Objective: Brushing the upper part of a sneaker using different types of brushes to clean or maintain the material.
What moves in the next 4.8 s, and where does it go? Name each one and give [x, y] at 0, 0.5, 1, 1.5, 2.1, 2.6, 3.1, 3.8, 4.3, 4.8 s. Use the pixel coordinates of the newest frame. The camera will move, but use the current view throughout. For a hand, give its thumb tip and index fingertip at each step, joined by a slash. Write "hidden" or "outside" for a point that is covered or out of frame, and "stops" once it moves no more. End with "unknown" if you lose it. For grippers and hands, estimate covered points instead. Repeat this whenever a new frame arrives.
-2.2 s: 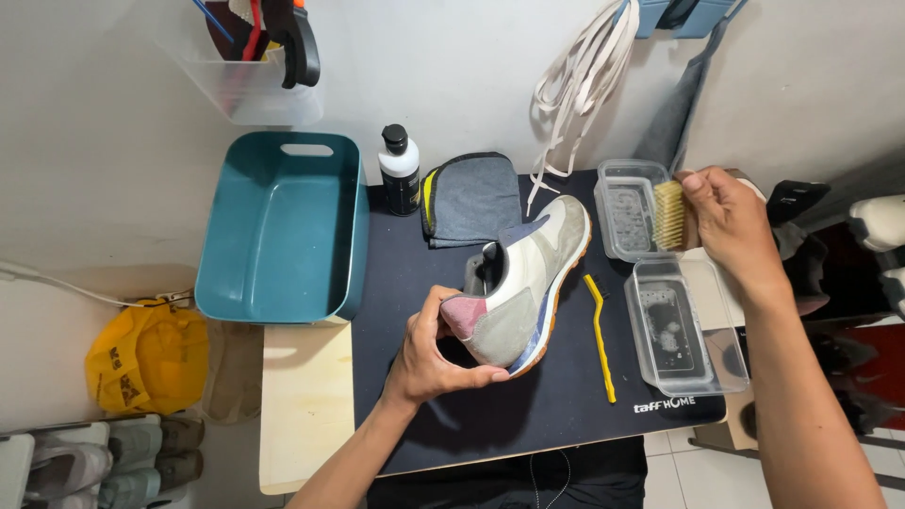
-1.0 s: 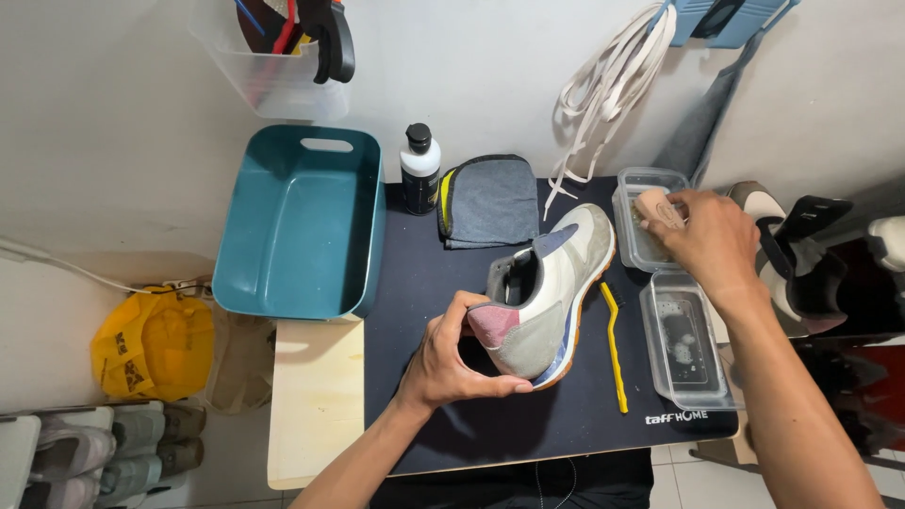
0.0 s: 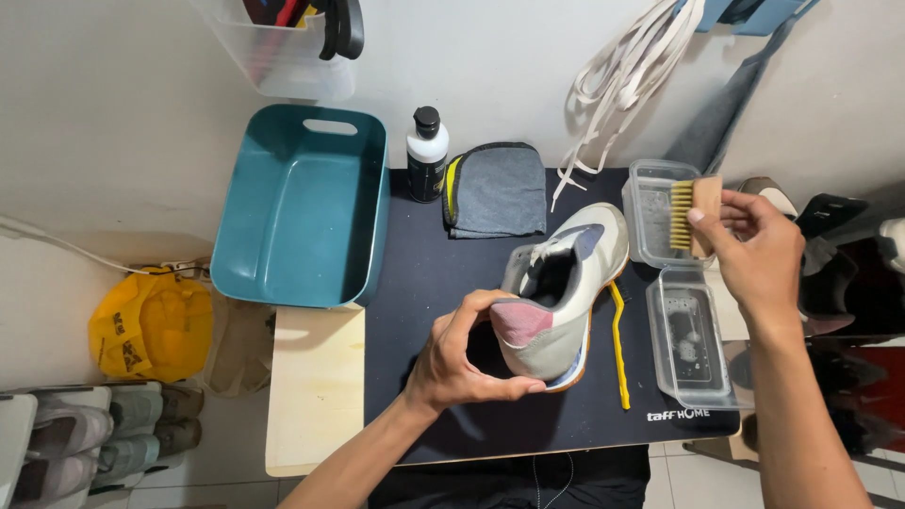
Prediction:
grey and white sneaker with pink heel: [556, 294] [565, 285] [607, 253] [594, 252] [579, 243] [580, 256] [639, 283] [524, 274] [523, 261] [538, 260]
wooden brush with yellow bristles: [697, 216] [665, 320] [714, 272] [684, 269] [655, 263] [660, 292] [780, 353] [669, 301] [643, 310] [609, 346]
left hand: [543, 392]/[508, 297] [579, 383]/[546, 293] [658, 344]/[620, 252] [632, 343]/[570, 258] [609, 343]/[541, 252] [589, 381]/[549, 257] [715, 478]/[658, 308] [610, 348]/[604, 273] [607, 335]/[589, 273] [582, 330]/[571, 282]
right hand: [697, 212]/[713, 196] [674, 353]/[694, 295] [707, 291]/[753, 247] [696, 295]/[720, 255] [655, 306]/[670, 235] [658, 322]/[680, 277] [784, 415]/[810, 349] [658, 313]/[682, 285] [596, 358]/[638, 315] [571, 397]/[588, 361]

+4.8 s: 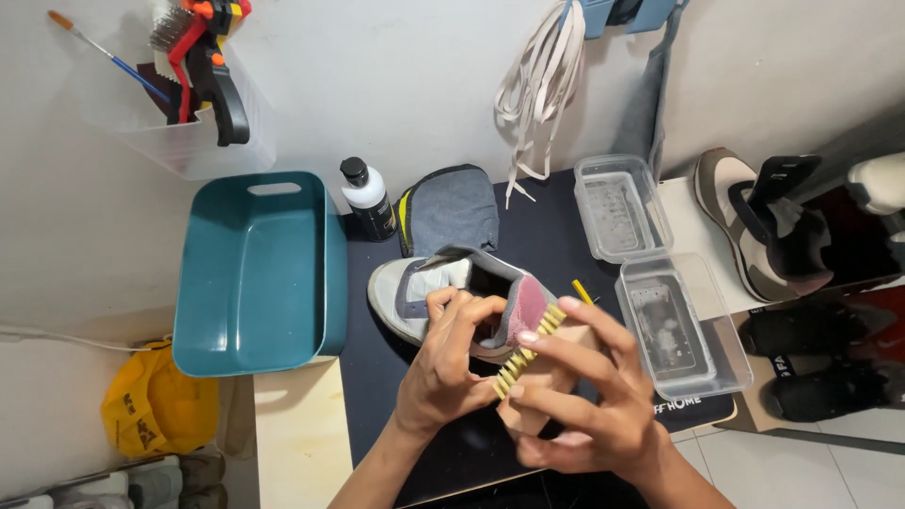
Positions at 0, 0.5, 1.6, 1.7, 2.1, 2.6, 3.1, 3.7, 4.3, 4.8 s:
grey and white sneaker with pink heel: [467, 294] [462, 304] [472, 317] [476, 317] [467, 314] [469, 315] [471, 320] [469, 314] [472, 310] [483, 314]
wooden brush with yellow bristles: [542, 370] [575, 306] [573, 311] [585, 292] [536, 406] [560, 374] [560, 307] [555, 351] [536, 393] [602, 303]
left hand: [519, 357]/[502, 310] [555, 380]/[523, 328] [560, 389]/[522, 343] [557, 394]/[518, 351] [511, 391]/[475, 343] [526, 390]/[474, 342] [525, 396]/[464, 355] [541, 399]/[490, 349] [524, 389]/[513, 348] [561, 393]/[526, 349]
right hand: [513, 429]/[521, 391] [556, 333]/[577, 299] [555, 322]/[567, 295] [570, 306]/[588, 277] [514, 454]/[517, 450] [549, 460]/[556, 406] [550, 315]/[549, 280] [547, 415]/[544, 366] [502, 444]/[507, 435] [586, 327]/[610, 298]

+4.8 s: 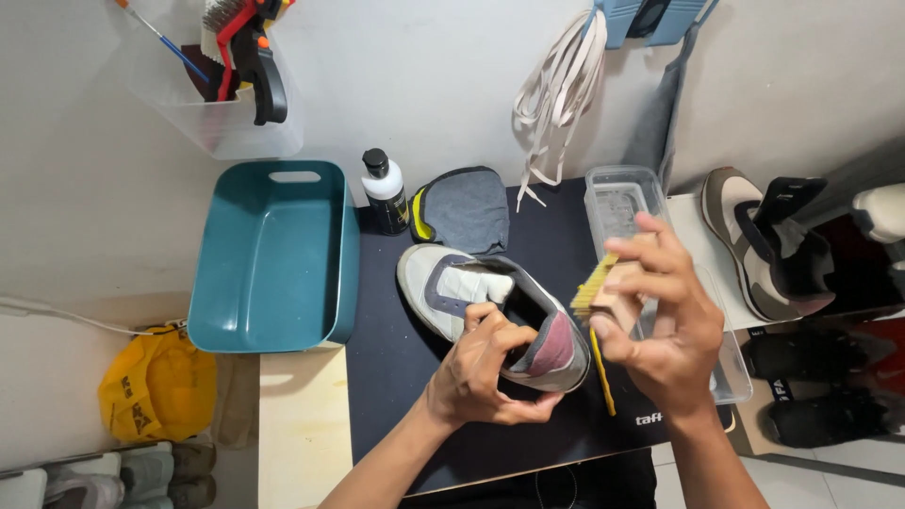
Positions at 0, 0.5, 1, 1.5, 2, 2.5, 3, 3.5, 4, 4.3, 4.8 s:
grey and white sneaker with pink heel: [491, 304] [486, 305] [483, 306] [484, 312] [480, 308] [480, 306] [487, 320] [488, 327] [465, 349] [445, 349] [440, 343]
wooden brush with yellow bristles: [608, 293] [569, 314] [580, 330] [589, 313] [596, 319] [558, 377] [575, 336] [574, 312] [580, 323] [560, 343] [557, 350]
left hand: [562, 385]/[531, 339] [557, 390]/[521, 349] [551, 390]/[501, 352] [542, 393]/[487, 355] [534, 382]/[475, 353] [539, 429]/[502, 356] [541, 416]/[484, 361] [538, 447]/[510, 372] [489, 445]/[449, 431] [427, 424]/[405, 429] [469, 477]/[450, 431]
right hand: [592, 316]/[616, 288] [569, 325]/[567, 299] [583, 372]/[586, 335] [574, 328]/[595, 302] [574, 351]/[596, 320] [545, 433]/[553, 403] [577, 379]/[582, 349] [557, 318]/[568, 298] [598, 327]/[595, 306] [583, 342]/[576, 323] [597, 338]/[553, 329]

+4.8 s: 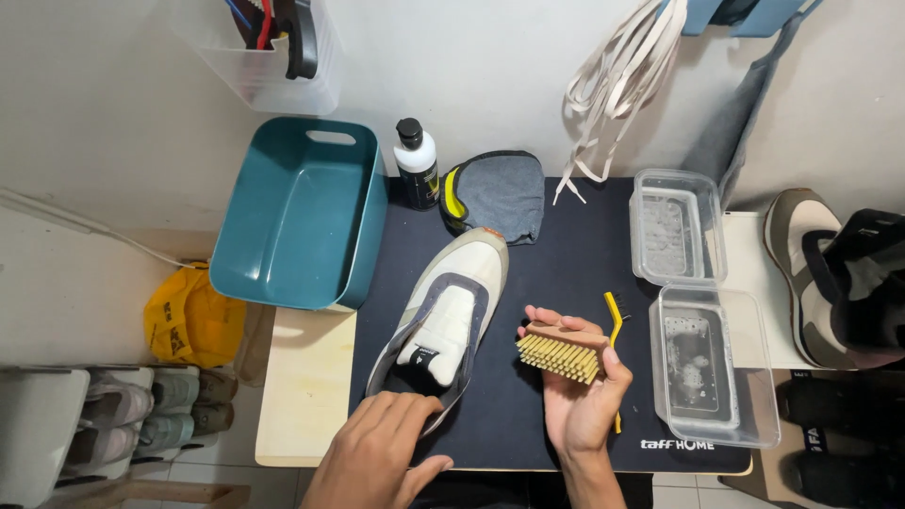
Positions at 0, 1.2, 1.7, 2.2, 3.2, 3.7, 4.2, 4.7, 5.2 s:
grey and white sneaker with pink heel: [444, 322] [423, 343] [428, 338] [432, 331] [437, 324] [431, 326] [434, 330] [424, 320] [416, 329]
wooden brush with yellow bristles: [563, 351] [557, 340] [544, 347] [581, 344] [666, 222] [697, 207] [670, 230] [427, 349] [449, 333]
left hand: [450, 461]/[439, 411] [342, 411]/[386, 379] [418, 342]/[425, 324] [435, 353]/[427, 330] [420, 311]/[430, 305] [419, 311]/[433, 302] [428, 311]/[439, 298] [392, 294]/[431, 322] [381, 297]/[445, 289]
right hand: [608, 346]/[563, 329] [625, 343]/[554, 319] [605, 341]/[536, 324] [630, 332]/[567, 309] [651, 232]/[692, 217] [686, 209]/[720, 198] [665, 246]/[687, 212] [437, 370]/[440, 324] [455, 353]/[466, 313]

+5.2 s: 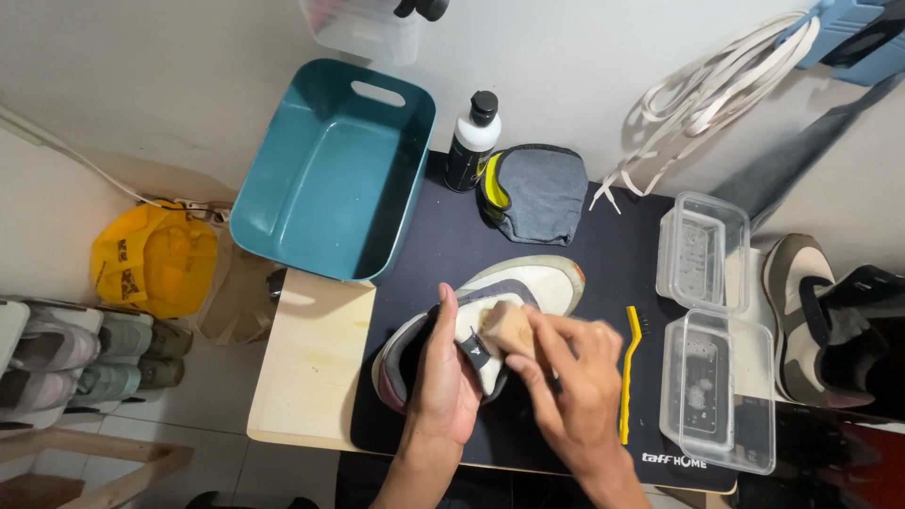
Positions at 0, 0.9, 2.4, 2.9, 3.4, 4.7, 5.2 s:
grey and white sneaker with pink heel: [474, 322] [478, 316] [491, 333] [495, 332] [491, 324] [492, 326] [477, 350]
wooden brush with yellow bristles: [509, 332] [486, 382] [601, 286] [596, 279] [600, 289] [606, 295] [583, 290]
left hand: [443, 283]/[506, 284] [418, 277]/[490, 283] [470, 317]/[503, 295] [460, 301]/[503, 286] [484, 296]/[501, 290] [482, 302]/[504, 297] [513, 357]/[501, 325]
right hand: [514, 354]/[530, 314] [507, 390]/[509, 363] [595, 297]/[622, 264] [598, 299]/[618, 266] [597, 306]/[610, 267] [613, 295]/[617, 267] [576, 301]/[606, 262]

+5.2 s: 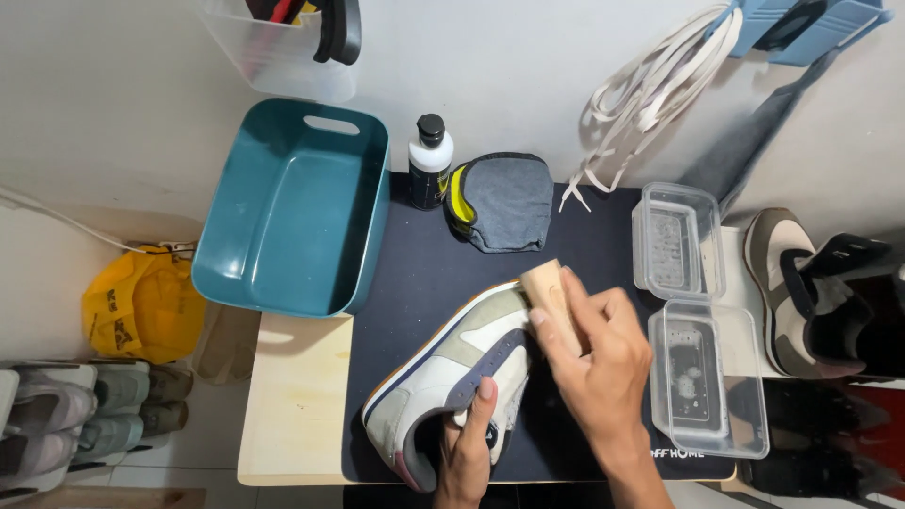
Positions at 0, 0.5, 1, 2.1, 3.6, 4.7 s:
grey and white sneaker with pink heel: [452, 375] [466, 374] [453, 387] [457, 378] [464, 360] [462, 337]
wooden brush with yellow bristles: [549, 303] [590, 281] [499, 323] [540, 322] [516, 389] [477, 392]
left hand: [487, 379]/[476, 345] [495, 401]/[486, 365] [502, 409]/[493, 381] [491, 416]/[474, 386] [421, 376]/[484, 335] [443, 320]/[466, 325]
right hand: [543, 314]/[568, 271] [586, 284]/[610, 253] [518, 339]/[498, 298] [526, 323]/[525, 301] [510, 397]/[511, 369] [466, 434]/[469, 409]

